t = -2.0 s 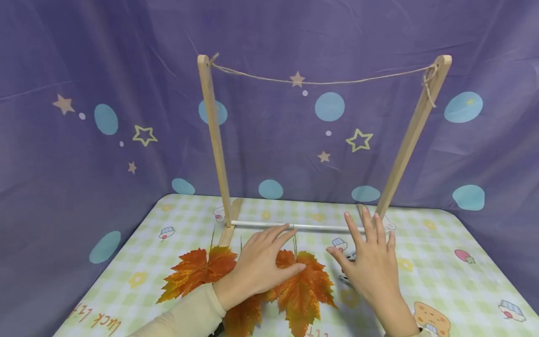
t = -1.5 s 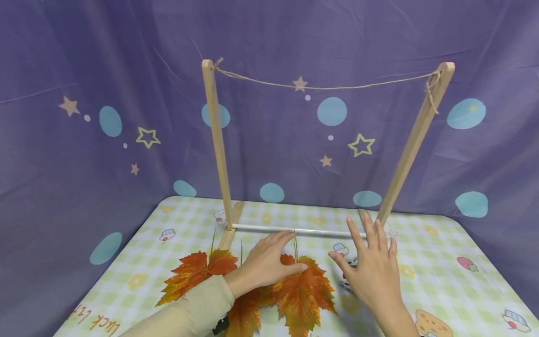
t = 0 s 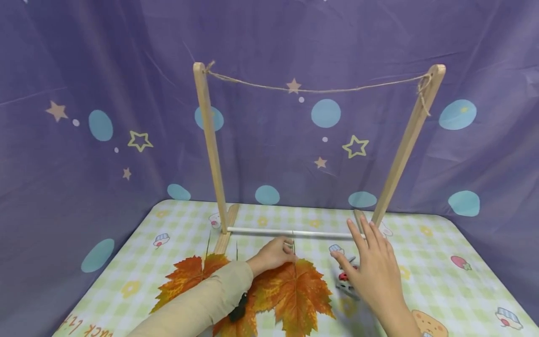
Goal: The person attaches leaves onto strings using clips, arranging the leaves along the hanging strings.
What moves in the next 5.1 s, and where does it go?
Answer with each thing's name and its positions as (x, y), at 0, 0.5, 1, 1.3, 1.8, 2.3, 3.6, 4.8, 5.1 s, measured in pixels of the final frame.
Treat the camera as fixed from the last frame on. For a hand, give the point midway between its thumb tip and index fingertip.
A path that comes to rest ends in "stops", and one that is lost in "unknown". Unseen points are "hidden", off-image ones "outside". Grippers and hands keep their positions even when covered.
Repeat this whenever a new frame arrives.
orange maple leaf: (296, 293) (298, 293) (296, 292) (297, 291) (298, 289) (298, 288) (294, 275) (259, 223) (255, 214)
left hand: (290, 251) (295, 251) (294, 246) (297, 244) (298, 239) (298, 238) (290, 227) (259, 185) (255, 174)
right hand: (334, 236) (333, 235) (331, 236) (332, 242) (337, 256) (342, 270) (342, 290) stops

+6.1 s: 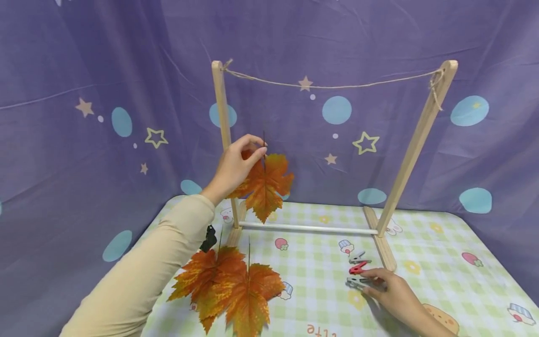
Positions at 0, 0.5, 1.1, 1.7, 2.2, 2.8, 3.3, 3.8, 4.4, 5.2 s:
orange maple leaf: (265, 183) (264, 177) (263, 172) (261, 171) (260, 169) (260, 166) (258, 166) (257, 162) (261, 162) (261, 163)
grey clothespin: (357, 283) (351, 270) (344, 254) (334, 225) (321, 204) (315, 178) (305, 164) (301, 153) (295, 136) (290, 117)
left hand: (260, 149) (259, 142) (259, 138) (259, 134) (257, 132) (257, 128) stops
right hand: (355, 284) (348, 270) (341, 253) (331, 223) (319, 204) (313, 173) (302, 162) (298, 149) (294, 133) (289, 113)

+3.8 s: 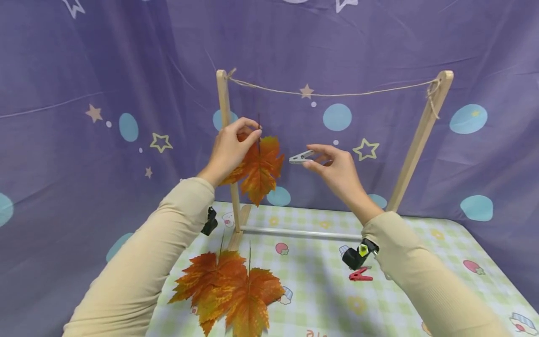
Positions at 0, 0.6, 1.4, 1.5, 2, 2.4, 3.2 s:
grey clothespin: (302, 158) (296, 142) (291, 124) (289, 119) (283, 109) (277, 96) (276, 84)
right hand: (299, 155) (295, 138) (290, 120) (289, 117) (283, 104) (277, 93) (275, 77)

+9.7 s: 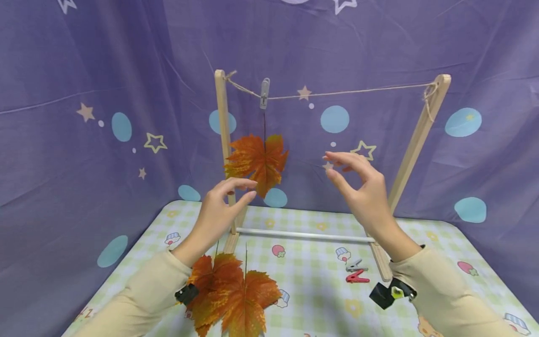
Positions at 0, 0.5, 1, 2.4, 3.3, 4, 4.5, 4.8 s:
left hand: (250, 190) (250, 209) (248, 221) (243, 250) (241, 256) (244, 263) (246, 256) (248, 254)
right hand: (320, 162) (328, 190) (337, 208) (351, 250) (356, 268) (354, 272) (349, 274) (349, 277)

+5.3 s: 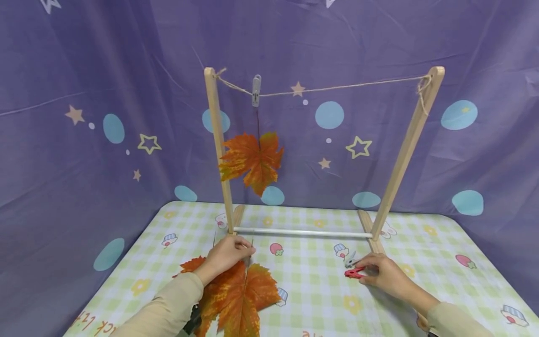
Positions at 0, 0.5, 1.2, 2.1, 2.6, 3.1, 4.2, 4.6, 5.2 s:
orange maple leaf: (244, 296) (248, 292) (253, 278) (272, 244) (283, 226) (289, 219) (299, 196) (300, 187) (298, 179)
red clothespin: (355, 272) (356, 272) (356, 270) (358, 269) (357, 269) (356, 268) (355, 267) (358, 259) (358, 241)
left hand: (248, 251) (252, 245) (253, 227) (270, 197) (281, 182) (290, 175) (295, 150) (298, 140) (294, 133)
right hand: (349, 274) (350, 274) (350, 272) (352, 269) (352, 269) (349, 268) (350, 267) (353, 258) (355, 241)

